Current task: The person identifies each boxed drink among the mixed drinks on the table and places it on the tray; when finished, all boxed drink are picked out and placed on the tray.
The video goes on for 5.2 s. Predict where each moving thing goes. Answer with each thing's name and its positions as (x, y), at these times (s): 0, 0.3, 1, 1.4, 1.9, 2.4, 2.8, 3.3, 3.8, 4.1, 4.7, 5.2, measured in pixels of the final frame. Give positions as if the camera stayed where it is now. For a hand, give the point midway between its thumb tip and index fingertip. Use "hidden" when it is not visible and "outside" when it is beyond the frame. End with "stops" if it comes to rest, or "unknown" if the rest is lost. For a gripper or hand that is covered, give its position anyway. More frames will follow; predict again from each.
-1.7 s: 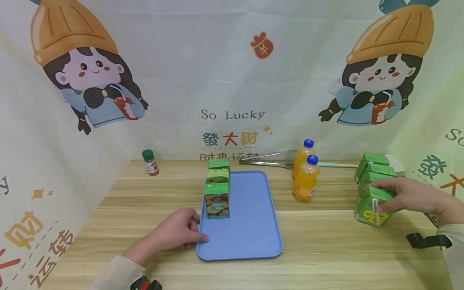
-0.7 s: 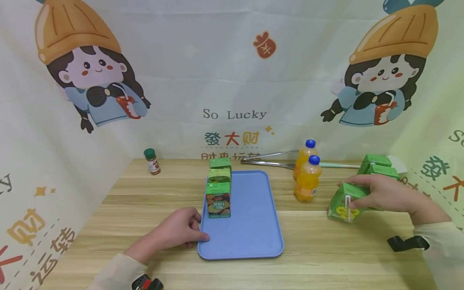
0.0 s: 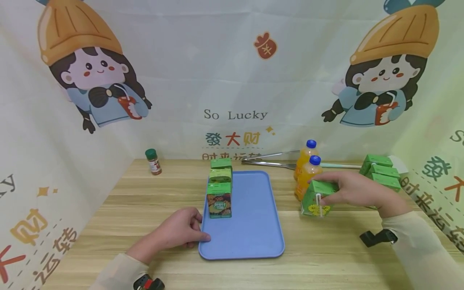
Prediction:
green chrysanthemum tea carton: (318, 199) (305, 199) (276, 190) (267, 181) (258, 174) (254, 169) stops
right hand: (302, 190) (290, 189) (263, 180) (255, 172) (246, 165) (242, 161) stops

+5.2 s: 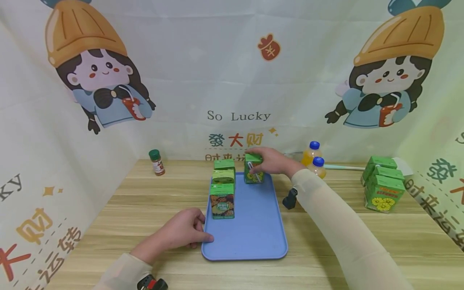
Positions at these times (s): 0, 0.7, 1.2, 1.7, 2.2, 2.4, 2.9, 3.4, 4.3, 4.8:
right hand: (241, 160) (241, 158) (244, 163) (251, 173) (267, 180) (274, 181) (293, 177) (314, 166) (337, 167) (344, 174)

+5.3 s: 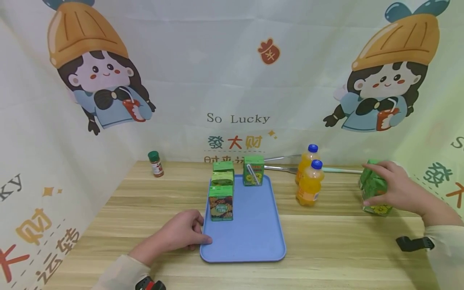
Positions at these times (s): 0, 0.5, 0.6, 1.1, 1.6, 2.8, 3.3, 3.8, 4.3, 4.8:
right hand: (348, 182) (355, 186) (355, 186) (357, 188) stops

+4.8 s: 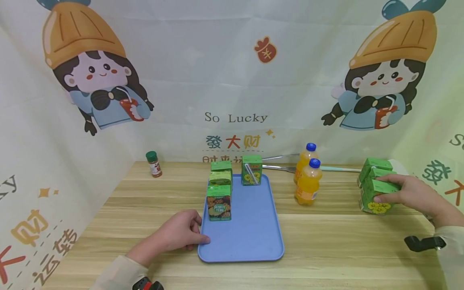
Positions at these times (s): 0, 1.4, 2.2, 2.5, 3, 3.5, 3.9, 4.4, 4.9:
green chrysanthemum tea carton: (379, 197) (378, 197) (370, 197) (363, 195) (348, 194) (333, 195) (318, 196) (299, 195) (278, 191)
right hand: (359, 185) (361, 185) (354, 184) (347, 182) (334, 181) (320, 182) (303, 182) (284, 184) (267, 180)

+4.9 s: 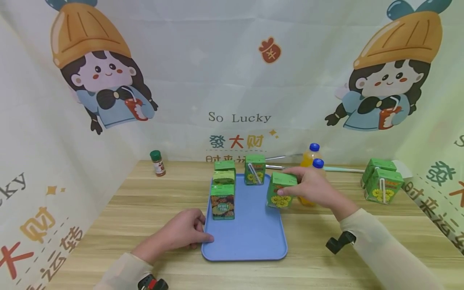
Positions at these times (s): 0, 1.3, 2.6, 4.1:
green chrysanthemum tea carton: (281, 191) (262, 185) (256, 183) (255, 183)
right hand: (271, 180) (251, 175) (244, 173) (247, 172)

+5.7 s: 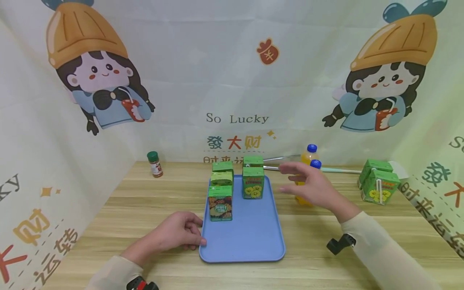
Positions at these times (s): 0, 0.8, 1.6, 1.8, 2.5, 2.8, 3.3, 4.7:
right hand: (271, 175) (296, 165) (324, 154) (328, 154) (340, 157) (344, 158) (352, 162) (360, 172)

